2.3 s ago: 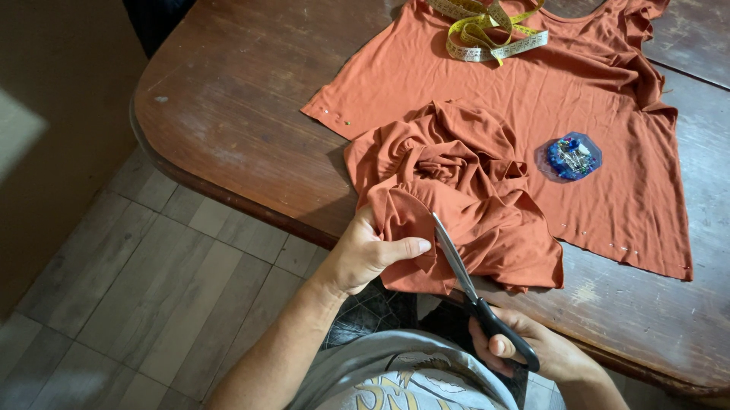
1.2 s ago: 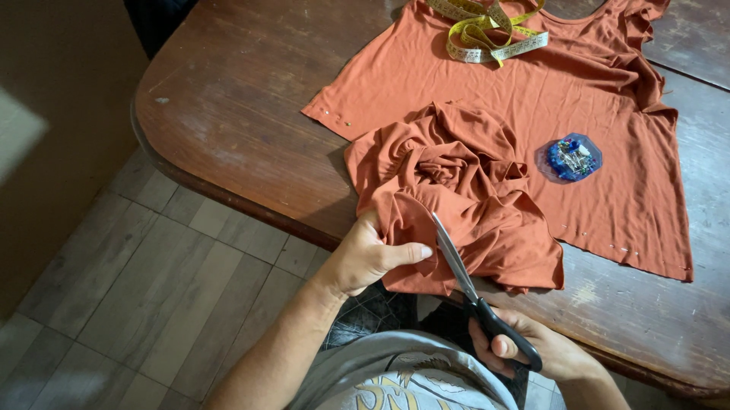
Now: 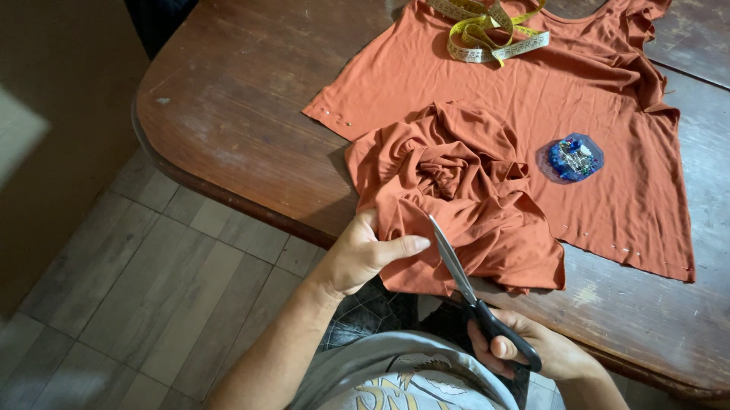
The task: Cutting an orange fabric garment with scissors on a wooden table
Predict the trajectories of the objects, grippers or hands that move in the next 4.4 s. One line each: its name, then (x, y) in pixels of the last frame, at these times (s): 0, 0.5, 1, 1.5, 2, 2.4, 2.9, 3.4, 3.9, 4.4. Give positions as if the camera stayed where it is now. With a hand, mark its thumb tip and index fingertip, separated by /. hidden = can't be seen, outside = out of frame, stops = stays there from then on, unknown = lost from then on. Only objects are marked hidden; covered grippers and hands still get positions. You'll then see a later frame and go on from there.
black-handled scissors: (477, 305) (476, 304) (512, 294) (559, 160) (504, 124) (480, 128) (676, 101) (632, 110) (593, 118) (502, 176)
bunched orange fabric piece: (452, 200) (450, 201) (451, 202) (456, 200) (449, 203) (444, 211) (451, 201) (502, 195) (459, 191) (440, 200)
left hand: (428, 242)/(435, 232) (424, 248)/(425, 241) (415, 251)/(408, 251) (410, 239)/(420, 260) (376, 239)/(365, 246) (413, 178)/(404, 170) (361, 112)/(361, 125) (498, 235)/(507, 244) (386, 198)/(401, 190) (364, 188)/(384, 198)
right hand: (494, 345)/(490, 355) (492, 345)/(492, 354) (533, 346)/(514, 351) (519, 205)/(522, 196) (478, 179)/(494, 167) (474, 179)/(489, 155) (597, 168)/(625, 148) (703, 5)/outside (560, 164)/(563, 162) (469, 222)/(482, 210)

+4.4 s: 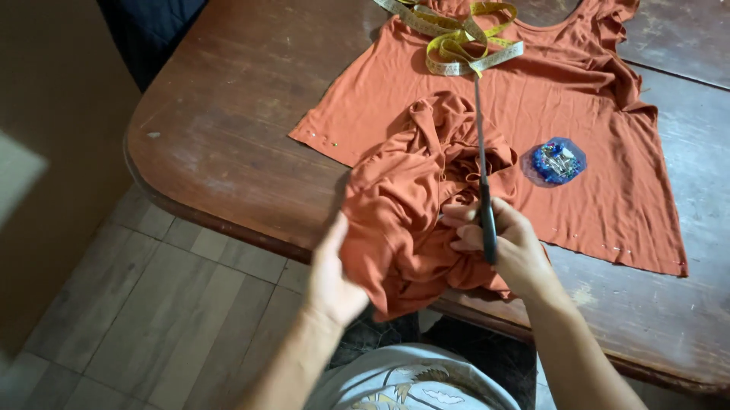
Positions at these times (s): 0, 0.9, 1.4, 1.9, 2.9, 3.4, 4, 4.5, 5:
black-handled scissors: (484, 182) (511, 194) (596, 167) (650, 205) (503, 345) (499, 342) (489, 333) stops
bunched orange fabric piece: (425, 211) (448, 207) (459, 204) stops
left hand: (349, 204)/(370, 213) (462, 265)/(472, 220) (443, 249)/(452, 239) (468, 261)/(458, 260) (454, 267)/(452, 247) (452, 271)/(451, 256) (454, 274)/(456, 240) (454, 273)/(456, 248) (453, 275)/(452, 255)
right hand: (456, 230)/(468, 217) (461, 246)/(472, 232) (524, 221)/(548, 205) (566, 249)/(589, 244) (522, 382)/(516, 398) (518, 380)/(510, 394) (499, 370)/(495, 390) stops

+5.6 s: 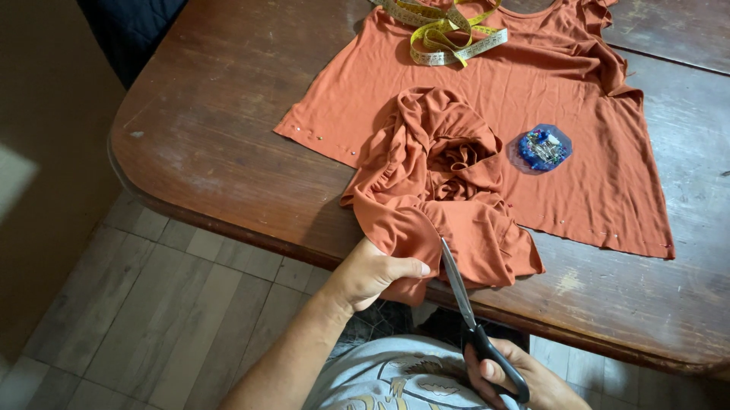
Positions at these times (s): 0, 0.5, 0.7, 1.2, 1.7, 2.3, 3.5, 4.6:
left hand: (432, 272)/(435, 245) (434, 279)/(435, 261) (435, 283)/(437, 259) (435, 283)/(446, 243) (437, 258)/(440, 248) (433, 264)/(439, 253) (430, 272)/(434, 255) (425, 278)/(431, 264)

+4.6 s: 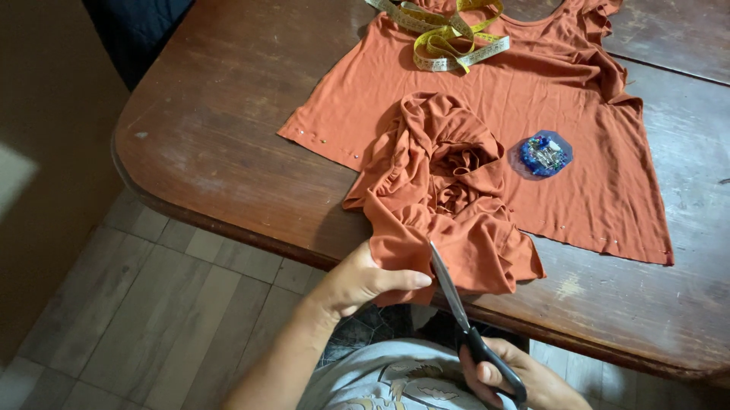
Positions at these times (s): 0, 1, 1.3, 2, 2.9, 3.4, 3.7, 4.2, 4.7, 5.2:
black-handled scissors: (468, 329) (468, 374) (469, 375) (497, 332) (493, 344) (489, 343) (485, 339) (480, 333) (473, 322) (473, 318)
bunched orange fabric piece: (440, 202) (451, 215) (452, 216) (448, 208) stops
left hand: (428, 281)/(434, 267) (405, 199)/(407, 215) (425, 188)/(424, 207) (408, 193)/(424, 190) (433, 243)/(442, 241) (434, 236)/(430, 244) (444, 254)/(437, 253) (441, 257)/(439, 239) (446, 261)/(446, 245) (448, 260)/(448, 236)
right hand: (478, 369)/(485, 389) outside outside (509, 376)/(510, 387) (506, 389)/(499, 395) (501, 388)/(501, 398) (495, 383)/(495, 393) (492, 376)/(487, 390) (478, 363)/(478, 380) (475, 359)/(475, 378)

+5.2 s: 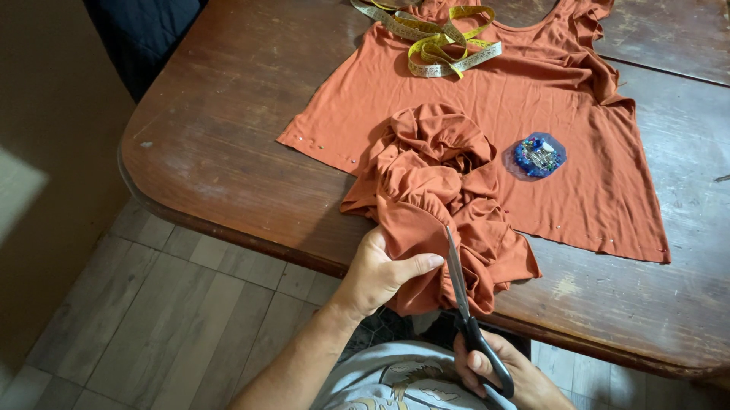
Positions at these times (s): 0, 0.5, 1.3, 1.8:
left hand: (440, 259)/(440, 236) (436, 259)/(438, 235) (426, 246)/(427, 236) (413, 243)/(414, 224)
right hand: (469, 355)/(470, 375) (478, 360)/(473, 384) (477, 366)/(478, 391) (472, 368)/(463, 377)

